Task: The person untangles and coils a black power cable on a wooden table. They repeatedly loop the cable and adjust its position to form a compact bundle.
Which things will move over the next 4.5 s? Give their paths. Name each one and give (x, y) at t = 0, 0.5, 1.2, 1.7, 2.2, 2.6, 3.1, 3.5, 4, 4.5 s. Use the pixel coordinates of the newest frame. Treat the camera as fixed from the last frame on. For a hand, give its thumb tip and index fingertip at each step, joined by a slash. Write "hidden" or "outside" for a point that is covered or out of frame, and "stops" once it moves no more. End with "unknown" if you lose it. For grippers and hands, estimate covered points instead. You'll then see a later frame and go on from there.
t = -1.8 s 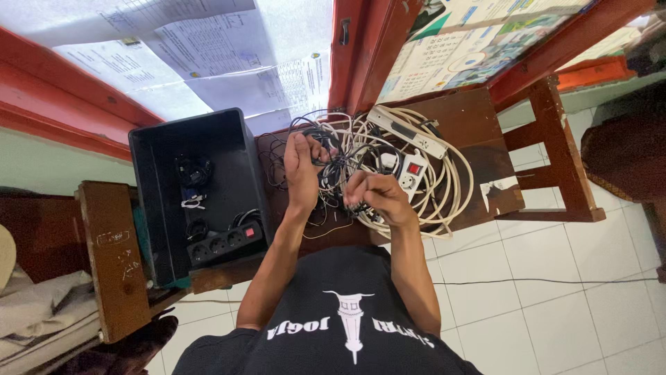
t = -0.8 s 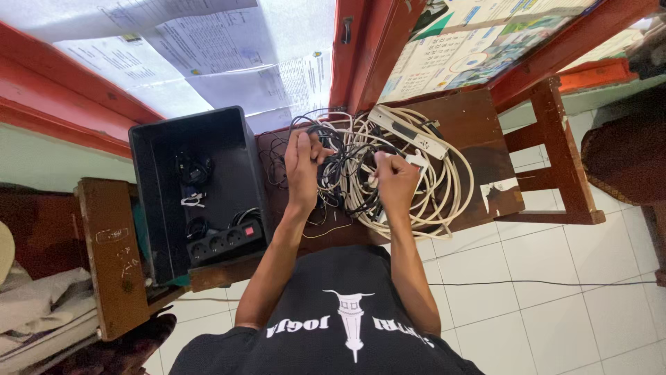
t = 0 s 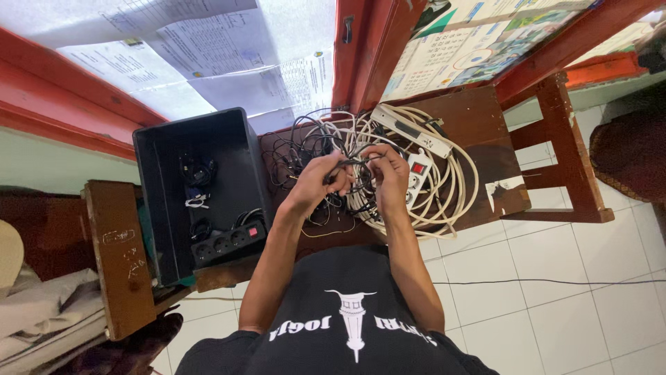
thin black power cable: (351, 169) (335, 150) (346, 145) (349, 149) (348, 165) (345, 167) (340, 155) (327, 149) (334, 154) (346, 155)
left hand: (335, 151)/(347, 175) (309, 141)/(331, 149) (322, 144)/(340, 142) (330, 150)/(345, 148) (340, 153)/(350, 164) (333, 147)/(339, 168) (320, 141)/(322, 158) (296, 138)/(304, 154) (314, 141)/(321, 148) (322, 145)/(333, 151)
right hand: (375, 157)/(367, 153) (355, 161)/(348, 154) (371, 150)/(357, 147) (362, 158)/(369, 136) (354, 168)/(364, 162) (349, 175)/(360, 166) (381, 161)/(361, 172) (349, 168)/(352, 152) (375, 164)/(371, 155) (359, 156)/(362, 145)

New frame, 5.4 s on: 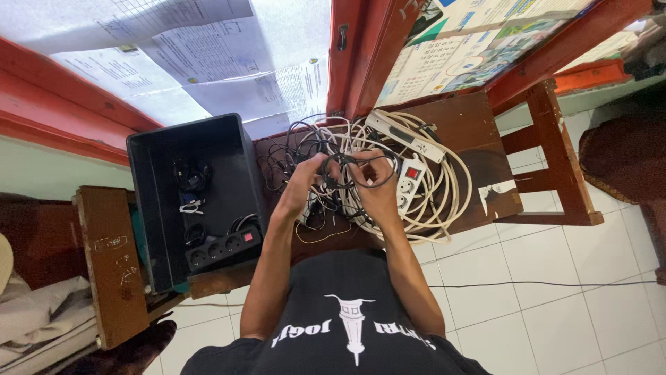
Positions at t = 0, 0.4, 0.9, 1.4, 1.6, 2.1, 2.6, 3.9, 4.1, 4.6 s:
thin black power cable: (340, 169) (341, 167) (337, 162) (331, 165) (328, 162) (335, 166) (321, 158) (324, 163) (333, 170) (315, 159)
left hand: (317, 154)/(334, 174) (322, 152)/(333, 170) (322, 149)/(332, 164) (340, 167)/(333, 166) (344, 167)/(331, 165) (354, 184)/(343, 171) (331, 160)/(324, 157) (343, 181)/(327, 166) (350, 190)/(339, 170) (330, 166)/(318, 156)
right hand: (351, 166)/(351, 158) (353, 164)/(359, 154) (380, 160)/(379, 149) (352, 176)/(351, 167) (353, 176)/(351, 168) (352, 170)/(349, 178) (341, 211)/(345, 214) (353, 174)/(351, 186) (354, 176)/(352, 180) (345, 185)/(347, 195)

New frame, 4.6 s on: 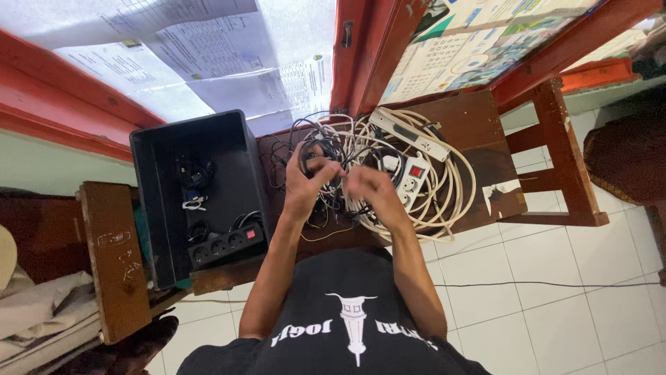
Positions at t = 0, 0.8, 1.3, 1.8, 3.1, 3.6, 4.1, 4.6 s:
thin black power cable: (318, 156) (320, 157) (321, 155) (320, 156) (335, 167) (330, 162) stops
left hand: (333, 164)/(322, 153) (333, 162)/(324, 156) (331, 155)/(323, 152) (329, 156)/(323, 155) (323, 149)/(337, 169) (318, 146)/(329, 168) (302, 147)/(324, 154) (301, 146)/(325, 151)
right hand: (348, 183)/(350, 193) (348, 197)/(355, 205) (352, 215)/(357, 216) (349, 205)/(343, 213) (390, 196)/(372, 210) (402, 167)/(398, 191) (360, 161)/(362, 165) (350, 173)/(353, 174)

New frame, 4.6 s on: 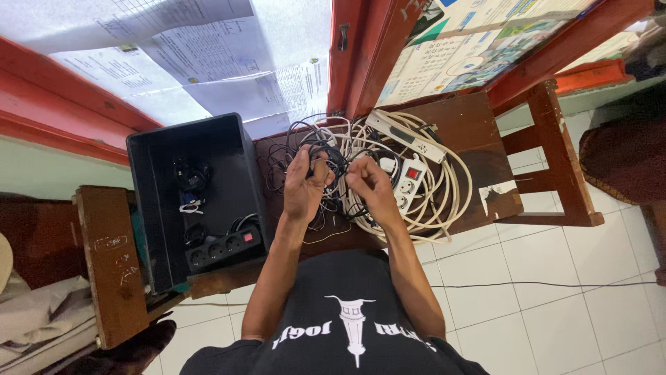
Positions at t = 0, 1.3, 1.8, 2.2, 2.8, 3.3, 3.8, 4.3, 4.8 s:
thin black power cable: (327, 161) (331, 167) (330, 163) (334, 158) (338, 159) (342, 174) (346, 179) (352, 168) (352, 170)
left hand: (301, 150)/(324, 155) (331, 161)/(333, 167) (315, 151)/(329, 159) (309, 147)/(329, 155) (319, 151)/(331, 156) (338, 166)/(348, 167) (332, 170)/(348, 171) (331, 166)/(341, 144) (324, 161)/(332, 135)
right hand: (349, 177)/(352, 177) (346, 177)/(346, 176) (356, 166)/(356, 162) (354, 163)/(353, 155) (357, 160)/(353, 159) (347, 175)/(349, 174) (359, 164)/(363, 162) (370, 155)/(368, 159) (374, 156)/(372, 168)

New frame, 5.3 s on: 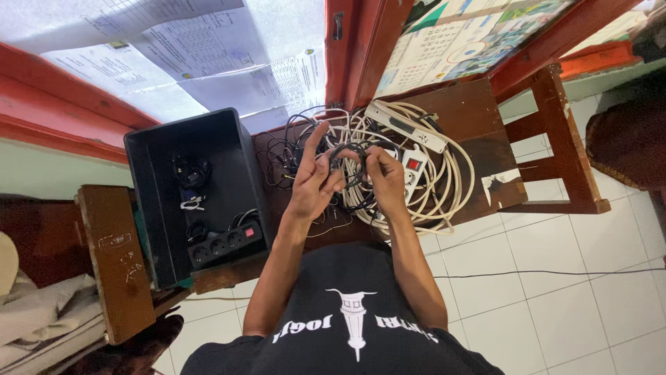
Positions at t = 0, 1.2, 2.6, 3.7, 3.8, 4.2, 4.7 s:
thin black power cable: (349, 164) (345, 183) (347, 160) (334, 153) (334, 153) (340, 153) (339, 154)
left hand: (321, 155)/(324, 124) (332, 161)/(347, 171) (329, 146)/(339, 154) (326, 146)/(335, 152) stops
right hand: (370, 157)/(360, 162) (360, 161)/(353, 176) (355, 155)/(348, 155) (344, 163)/(356, 156) (345, 165)/(357, 155) (352, 179)/(369, 162) (350, 158)/(364, 154)

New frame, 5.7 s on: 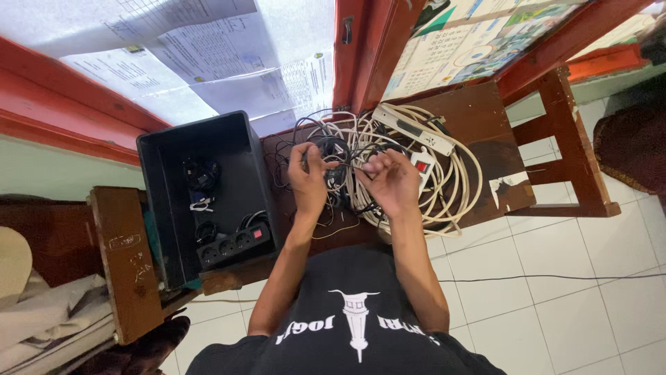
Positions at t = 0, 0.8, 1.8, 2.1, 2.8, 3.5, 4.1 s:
thin black power cable: (331, 154) (322, 150) (322, 152) (326, 154) (326, 151) (316, 152) (318, 157)
left hand: (314, 147)/(320, 147) (293, 145)/(304, 147) (310, 146)/(315, 143) (314, 146)/(319, 145) (318, 149)/(316, 145) (295, 148)/(297, 145) (302, 151)/(305, 147)
right hand: (392, 153)/(391, 166) (359, 165)/(356, 149) (338, 171)/(336, 160) (366, 159)/(363, 154) (339, 163)/(347, 164) (377, 158)/(379, 154) (339, 163)/(336, 165)

